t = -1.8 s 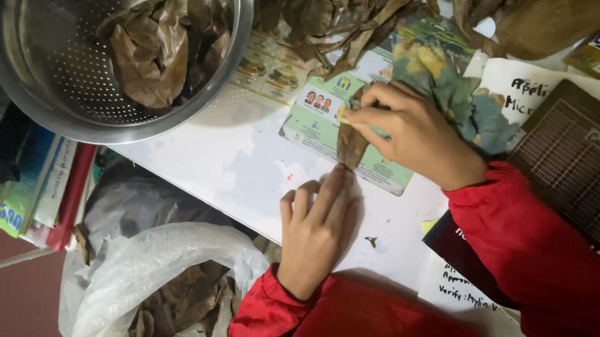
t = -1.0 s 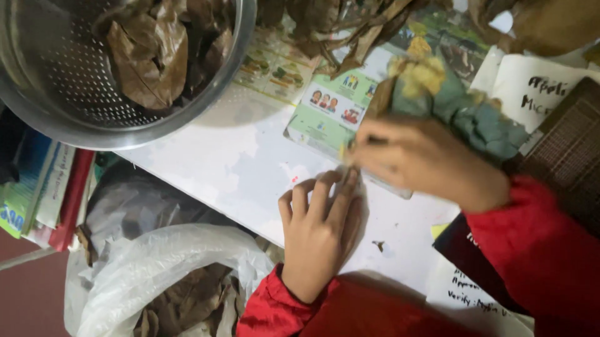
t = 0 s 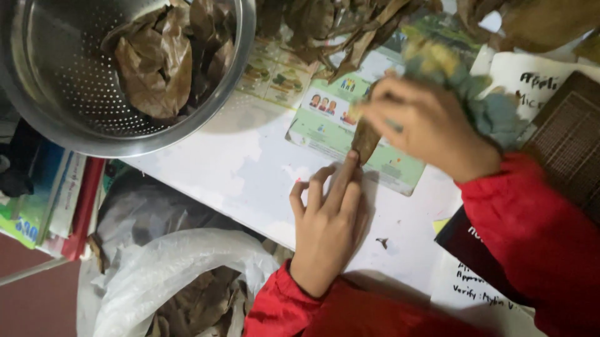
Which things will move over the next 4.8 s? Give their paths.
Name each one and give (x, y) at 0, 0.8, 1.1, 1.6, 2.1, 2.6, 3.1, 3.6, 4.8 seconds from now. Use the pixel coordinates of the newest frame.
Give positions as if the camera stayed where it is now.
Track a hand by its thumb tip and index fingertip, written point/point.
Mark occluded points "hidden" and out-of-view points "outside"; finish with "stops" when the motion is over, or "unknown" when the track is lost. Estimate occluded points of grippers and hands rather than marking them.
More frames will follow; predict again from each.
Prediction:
green and yellow cloth: (457, 86) (445, 69) (450, 92) (472, 87) (477, 80) (480, 81) (480, 86) (478, 85) (439, 123)
narrow brown leaf: (367, 129) (372, 117) (372, 107) (365, 123) (350, 148) (279, 100) (196, 45) stops
oval yellowish-brown leaf: hidden hidden hidden hidden hidden hidden hidden outside (383, 109)
left hand: (359, 196)/(353, 190) (367, 168)/(361, 173) (370, 168)/(361, 173) (378, 171)/(380, 159) (324, 199)/(324, 169) outside outside outside (380, 131)/(381, 124)
right hand: (365, 119)/(355, 110) (442, 105)/(431, 100) (375, 145)/(361, 139) (387, 96)/(393, 105) (395, 90)/(397, 93) (395, 92)/(394, 88) (399, 94)/(394, 81) (393, 93)/(403, 89) (404, 94)/(399, 109)

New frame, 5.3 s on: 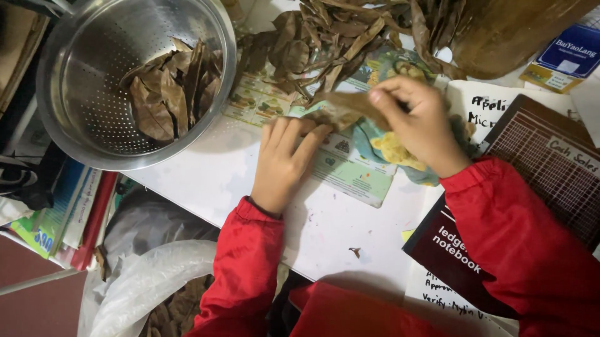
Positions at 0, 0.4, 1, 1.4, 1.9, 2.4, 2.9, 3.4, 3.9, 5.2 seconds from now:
green and yellow cloth: (398, 140) (398, 140) (394, 116) (401, 118) (393, 122) (387, 108) (381, 114) (386, 97) (382, 97) (394, 145)
oval yellowish-brown leaf: (336, 116) (341, 132) (329, 140) (314, 147) (310, 148) (309, 156) (309, 157) (313, 156) (310, 154) (332, 154)
pointed olive-brown leaf: (358, 106) (402, 39) (375, 54) stops
left hand: (320, 137)/(327, 130) (326, 144)/(333, 139) (319, 163)/(323, 152) (325, 171)/(307, 153) (315, 201)/(315, 180) (320, 200)/(312, 177) (319, 199)/(312, 179) (317, 201)/(312, 182) (317, 199)/(312, 178) (326, 175)/(324, 149)
right hand: (374, 95)/(369, 94) (410, 66)/(424, 23) (368, 131)/(361, 114) (336, 157)/(320, 151) (323, 156)/(312, 159) (320, 139)/(309, 132) (319, 144)/(300, 152) (326, 115)/(321, 116) (328, 121)/(316, 114) (360, 160)/(348, 158)

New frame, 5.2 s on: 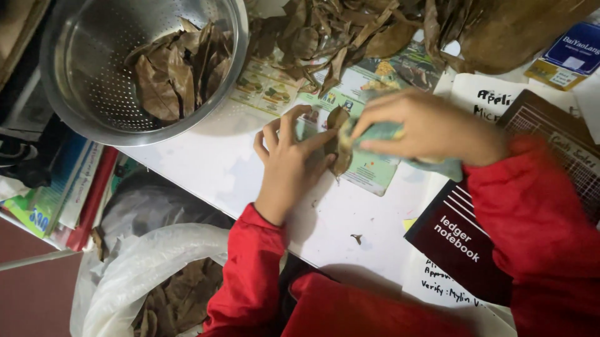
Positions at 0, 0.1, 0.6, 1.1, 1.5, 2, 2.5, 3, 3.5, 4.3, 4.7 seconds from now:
green and yellow cloth: (403, 131) (398, 110) (404, 96) (399, 96) (395, 98) (400, 98) (402, 94) (411, 97) (386, 115) (408, 96) (398, 93)
oval yellowish-brown leaf: (338, 140) (338, 137) (331, 150) (328, 141) (328, 136) (325, 138) (326, 138) (326, 136) (329, 135) (318, 138) (323, 140)
left hand: (332, 162)/(331, 136) (331, 170)/(331, 127) (321, 178)/(324, 161) (319, 187)/(328, 164) (321, 185)/(327, 171) (323, 185)/(329, 168) (328, 185)/(330, 175) (330, 174)/(331, 170) (309, 165)/(319, 157) (306, 171)/(309, 155) (304, 165)/(307, 157)
right hand: (368, 145)/(356, 144) (346, 173)/(329, 167) (336, 125)/(332, 116) (338, 121)/(327, 117) (329, 155)/(329, 155) (339, 164)/(341, 162) (322, 121)/(318, 111) (332, 108)/(328, 101) (362, 81)/(360, 76) (322, 132)/(328, 109) (340, 140)/(338, 126)

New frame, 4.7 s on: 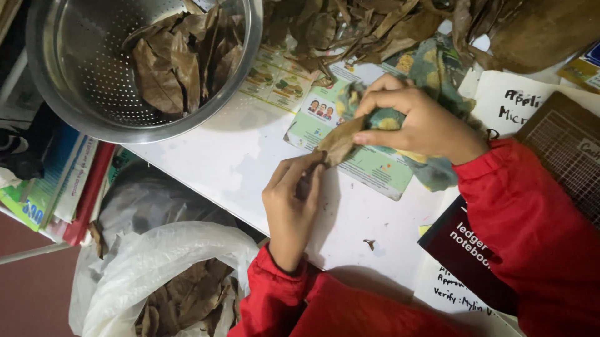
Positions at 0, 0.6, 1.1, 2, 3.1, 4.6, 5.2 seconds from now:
green and yellow cloth: (427, 94) (401, 118) (399, 95) (412, 79) (420, 81) (387, 117) (388, 119)
left hand: (319, 168)/(323, 158) (344, 181)/(334, 165) (340, 187)/(331, 165) (337, 193)/(335, 171) (344, 188)/(341, 170) (329, 136)/(341, 119) (335, 139)/(339, 123)
right hand: (358, 141)/(357, 125) (374, 97)/(373, 79) (342, 131)/(328, 118) (361, 99)/(356, 92) (366, 102)/(364, 107) (344, 196)/(329, 193) (349, 193)/(344, 199)

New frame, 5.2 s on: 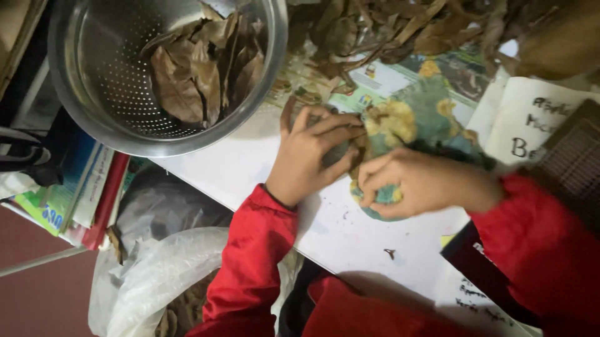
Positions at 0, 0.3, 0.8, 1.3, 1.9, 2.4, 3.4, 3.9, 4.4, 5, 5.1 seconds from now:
green and yellow cloth: (412, 131) (422, 144) (435, 139) (447, 146) (440, 152) (499, 101) (471, 109) (442, 109) (447, 99) (443, 108) (446, 99)
oval yellowish-brown leaf: (359, 150) (359, 152) (239, 80) (235, 70) stops
pointed olive-brown leaf: (445, 36) (445, 36) (445, 36) (416, 55) (375, 80) (362, 127) (372, 129) (370, 129) (367, 147) (367, 145) (362, 154)
left hand: (358, 151)/(361, 135) (365, 185)/(362, 154) (189, 134)/(205, 136) (444, 67)/(425, 43) (356, 124)/(361, 117) (357, 169)/(362, 157) (367, 165)/(377, 150) (367, 176)/(382, 158) (361, 190)/(372, 160) stops
right hand: (371, 206)/(366, 211) (402, 191)/(387, 185) (400, 183)/(383, 177) (402, 187)/(396, 182) (405, 157)/(394, 145) (555, 22)/(546, 25) (432, 110)/(405, 106) (391, 151)/(365, 137) (392, 130)/(373, 125) (385, 117)/(375, 107) (373, 148)/(368, 146)

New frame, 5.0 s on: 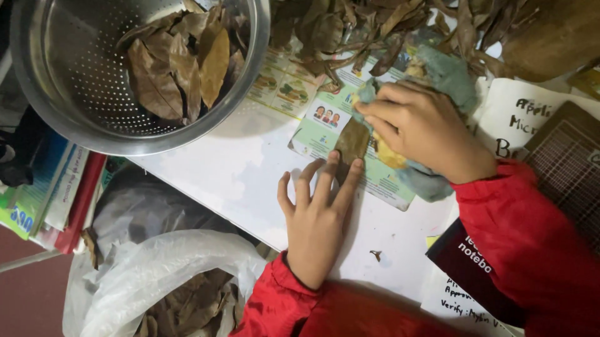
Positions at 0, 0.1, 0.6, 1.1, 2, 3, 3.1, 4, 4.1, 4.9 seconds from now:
green and yellow cloth: (427, 108) (430, 99) (431, 96) (429, 105) (428, 125) (425, 111) (426, 112) (424, 117) (423, 126) (463, 97)
pointed olive-brown leaf: (352, 145) (347, 154) (351, 149) (351, 151) (360, 144) (351, 157) (349, 148) (344, 148) (347, 145) (352, 135)
left hand: (343, 188)/(357, 162) (343, 191)/(357, 162) (345, 192)/(358, 163) (348, 192)/(357, 167) (367, 170)/(349, 142) (366, 173)/(336, 137) (359, 177)/(351, 175) (336, 163)/(335, 154) (339, 164)/(337, 156) (352, 166)/(346, 158)
right hand: (369, 116)/(359, 106) (357, 148)/(352, 146) (371, 124)/(357, 111) (366, 136)/(352, 125) (387, 144)/(374, 136) (359, 131)/(340, 115) (349, 130)/(335, 119) (354, 142)/(351, 134) (357, 120)/(354, 110) (522, 9)/outside

